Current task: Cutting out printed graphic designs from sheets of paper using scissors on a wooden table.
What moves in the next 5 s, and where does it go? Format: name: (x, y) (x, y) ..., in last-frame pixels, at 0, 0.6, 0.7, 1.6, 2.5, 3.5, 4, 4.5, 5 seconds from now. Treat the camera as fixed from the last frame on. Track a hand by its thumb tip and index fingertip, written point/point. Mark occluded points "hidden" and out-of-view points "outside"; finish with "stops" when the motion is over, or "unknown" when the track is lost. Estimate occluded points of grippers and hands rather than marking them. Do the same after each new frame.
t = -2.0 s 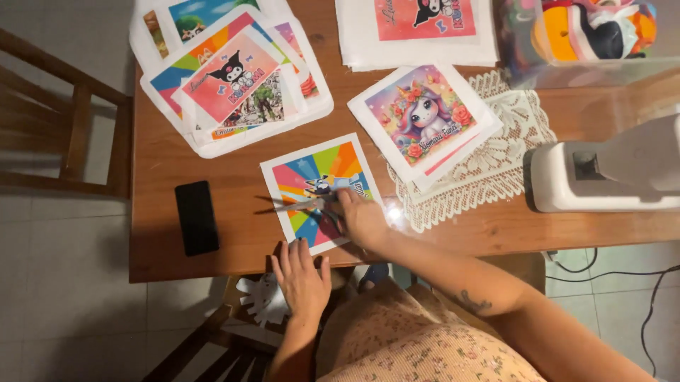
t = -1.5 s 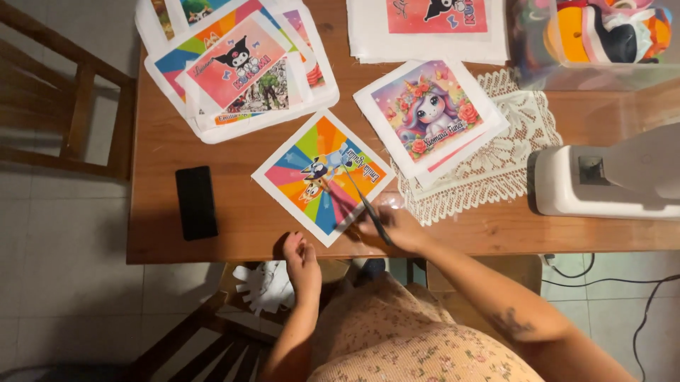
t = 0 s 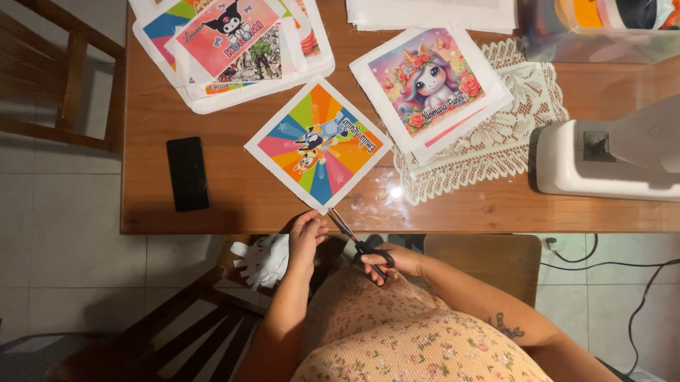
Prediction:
black-handled scissors: (359, 245) (351, 242) (350, 241) (346, 239) (340, 235) (339, 233) (330, 229) (324, 227) (321, 227)
rainbow Bluey print sheet: (319, 145) (319, 145) (319, 145) (319, 145) (318, 147) (319, 153) (320, 156) stops
left hand: (317, 220)/(316, 212) (309, 220)/(310, 218) (312, 218)/(311, 218) (317, 216)/(318, 218) (320, 221)/(318, 221) (327, 227)/(330, 227) (326, 230)/(329, 229) (329, 235)/(333, 234) (329, 238)/(333, 238)
right hand: (360, 258)/(367, 271) (348, 260)/(362, 265) (344, 260)/(360, 265) (340, 261)/(357, 266) (333, 258)/(354, 263) (332, 256)/(355, 259) (328, 251)/(345, 253) (335, 249)/(342, 250) (335, 247)/(339, 250)

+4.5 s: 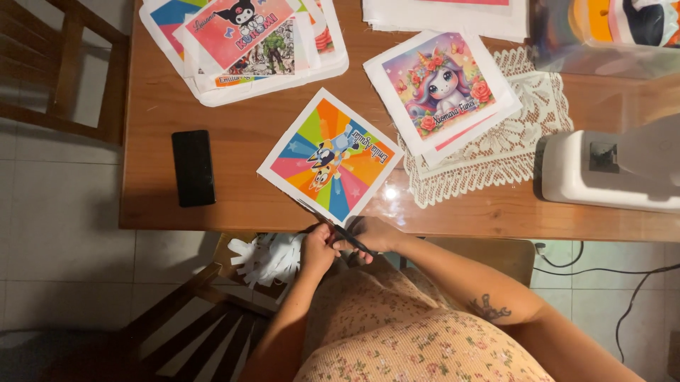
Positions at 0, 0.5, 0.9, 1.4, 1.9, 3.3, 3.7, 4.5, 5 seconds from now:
black-handled scissors: (336, 228) (333, 227) (326, 224) (323, 222) (320, 219) (306, 211) (303, 210) (296, 207) (289, 205)
right hand: (347, 250)/(354, 252) (346, 249)/(351, 252) (339, 247)/(346, 249) (336, 244)/(339, 247) (332, 240)/(335, 244) (323, 233)/(323, 235) (317, 228)/(321, 230) (308, 219)/(310, 224) (303, 212)/(308, 220)

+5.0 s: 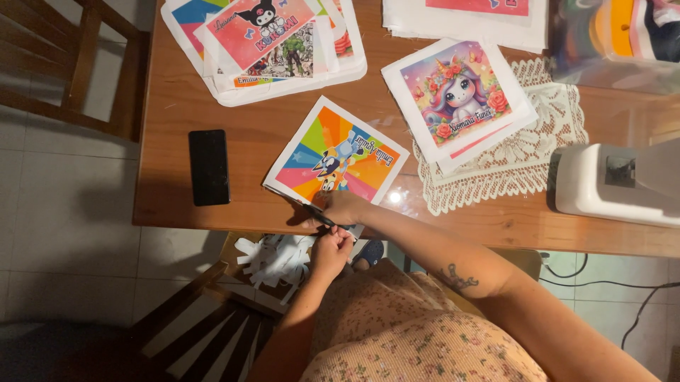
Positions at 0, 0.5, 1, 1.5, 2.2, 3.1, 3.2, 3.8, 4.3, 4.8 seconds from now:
black-handled scissors: (305, 207) (301, 205) (296, 204) (293, 201) (288, 201) (390, 173) (403, 179) (422, 217) (410, 225) (410, 222)
rainbow Bluey print sheet: (337, 167) (336, 167) (335, 167) (335, 167) (333, 168) (335, 167) (335, 167) (341, 181) (351, 192) (356, 190)
thin white trimmed strip: hidden hidden hidden (341, 228) (341, 233) (310, 281) (309, 283) hidden hidden hidden
left hand: (352, 239)/(352, 243) (352, 240)/(353, 242) (353, 241)/(354, 242) (354, 241)/(354, 242) (349, 246)/(350, 245) (287, 269)/(283, 287) (306, 274)/(300, 265) (361, 237)/(366, 236) (377, 225)/(375, 221) (374, 217)/(373, 216)
right hand: (318, 215)/(323, 223) (309, 221)/(315, 228) (306, 223)/(312, 230) (310, 220)/(312, 228) (309, 218)/(311, 225) (379, 185)/(386, 200) (388, 195)/(397, 206) (407, 230)/(423, 240) (418, 245)/(421, 232) (410, 248)/(424, 233)

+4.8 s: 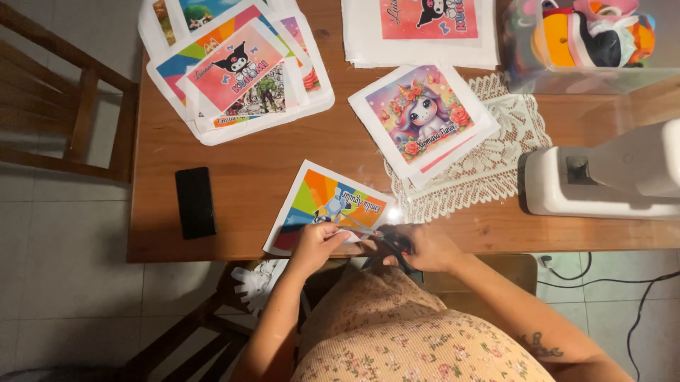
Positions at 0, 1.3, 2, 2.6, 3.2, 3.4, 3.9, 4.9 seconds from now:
black-handled scissors: (380, 238) (378, 242) (378, 240) (377, 242) (376, 241) (374, 242) (373, 242) (358, 209)
right hand: (381, 263)/(395, 248) (387, 259)/(397, 246) (387, 263)/(404, 252) (383, 264)/(403, 253) (387, 263)/(406, 253) (384, 271)/(403, 255) (383, 267)/(400, 256) (369, 226)/(374, 224)

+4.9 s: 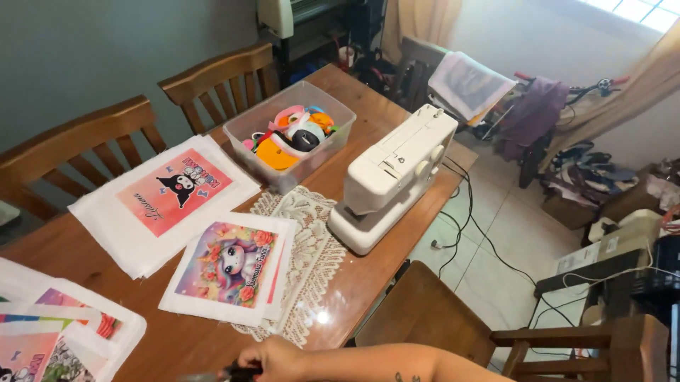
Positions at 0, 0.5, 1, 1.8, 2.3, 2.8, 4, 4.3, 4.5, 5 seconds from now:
black-handled scissors: (225, 375) (275, 319) (264, 322) (243, 353) (243, 358) (249, 358) (258, 362) (256, 363) (256, 366) (229, 356)
right hand: (248, 379)/(250, 374) (274, 337)/(291, 328) (274, 347)/(290, 328) (266, 376)/(273, 349) (268, 375)/(276, 355) (273, 375)/(287, 349) (282, 376)/(297, 344) (281, 371)/(293, 347) (278, 375)/(292, 348) outside/(244, 376)

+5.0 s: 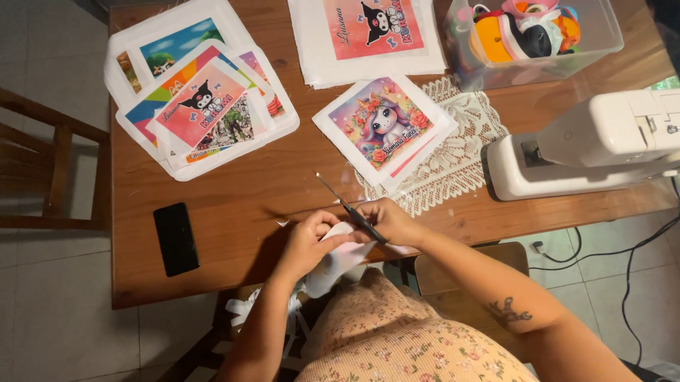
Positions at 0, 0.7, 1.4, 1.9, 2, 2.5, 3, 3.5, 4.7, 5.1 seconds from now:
black-handled scissors: (351, 210) (384, 215) (357, 230) (362, 233) (364, 233) (366, 235) (364, 236) (368, 213) (406, 233) (401, 240)
rainbow Bluey print sheet: (340, 258) (339, 239) (340, 257) (335, 265) (334, 266) (327, 265) (333, 273) (334, 264) (378, 263) (371, 263)
left hand: (348, 240)/(341, 228) (314, 227)/(314, 224) (339, 236)/(340, 238) (338, 244)/(336, 245) (336, 246)/(334, 245) (332, 240)/(331, 235) (337, 247)/(333, 242) (343, 239)/(342, 233) (319, 215)/(297, 188) (320, 221)/(293, 209)
right hand: (347, 241)/(355, 232) (385, 242)/(393, 235) (368, 259)/(383, 238) (376, 256)/(403, 241) (378, 256)/(404, 242) (380, 257)/(406, 243) (379, 257)/(403, 240) (369, 243)/(385, 235) (400, 272)/(411, 267) (395, 271)/(403, 267)

